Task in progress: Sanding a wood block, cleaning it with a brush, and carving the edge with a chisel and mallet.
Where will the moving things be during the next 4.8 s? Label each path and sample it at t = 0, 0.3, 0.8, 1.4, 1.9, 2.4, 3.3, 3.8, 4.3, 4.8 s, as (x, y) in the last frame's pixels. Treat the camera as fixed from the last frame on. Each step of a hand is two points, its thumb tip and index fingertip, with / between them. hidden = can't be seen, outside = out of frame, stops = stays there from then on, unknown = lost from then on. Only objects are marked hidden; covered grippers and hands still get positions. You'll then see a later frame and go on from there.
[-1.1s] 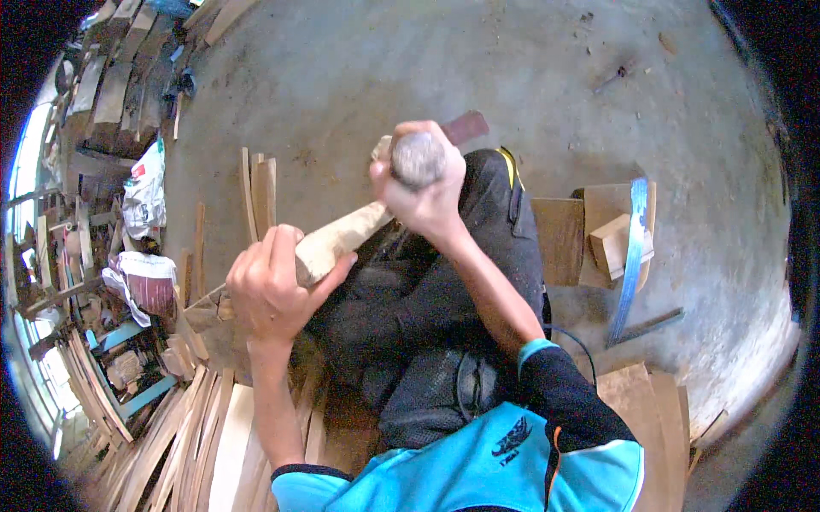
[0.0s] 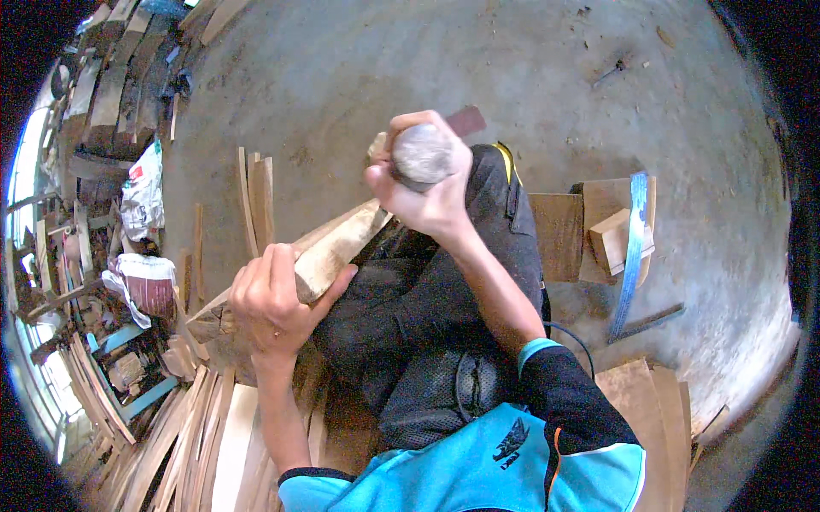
curved wood block: (320, 256) (326, 258) (313, 262) (325, 252) (327, 246) (326, 248) (329, 229) (316, 266) (315, 258) (310, 246)
wooden-handled chisel: (418, 159) (400, 175) (393, 173) (433, 142) (419, 146) (437, 137) (431, 146) (529, 120) (531, 116) (532, 123)
maroon sandpaper strip: (461, 123) (461, 123) (461, 123) (461, 123) (461, 123) (461, 123) (461, 123) (461, 123) (461, 123) (442, 137)
left hand: (350, 265)/(301, 260) (352, 273)/(300, 270) (353, 274)/(302, 272) (349, 272)/(300, 265) (343, 276)/(297, 266) (337, 271)/(293, 254) (333, 244)/(287, 232) (355, 274)/(314, 279) (343, 282)/(314, 288) (341, 272)/(313, 268)
right hand: (375, 165)/(391, 136) (364, 177)/(373, 153) (359, 173)/(369, 149) (405, 138)/(417, 122) (383, 158)/(396, 143) (393, 142)/(412, 132) (407, 140)/(422, 135) (583, 143)/(569, 138) (524, 133)/(528, 133) (460, 132)/(453, 123)

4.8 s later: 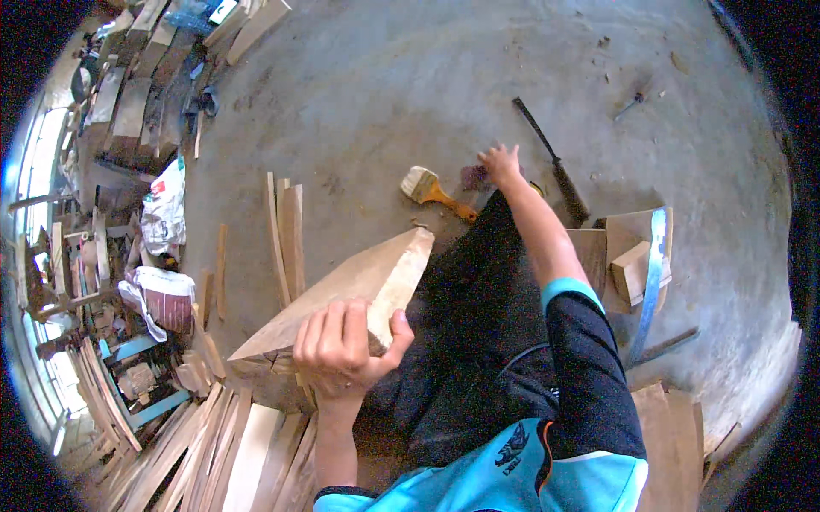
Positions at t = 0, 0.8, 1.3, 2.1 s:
curved wood block: (359, 285) (353, 269) (289, 308) (272, 315)
maroon sandpaper strip: (477, 177) (401, 234) (355, 256) (323, 286)
left hand: (389, 312)/(362, 307) (352, 265)/(323, 261) (222, 347)/(215, 339) (194, 359)/(194, 352)
right hand: (486, 165)/(479, 156) (405, 239)/(400, 224) (366, 265)/(352, 240) (382, 280)/(353, 244)

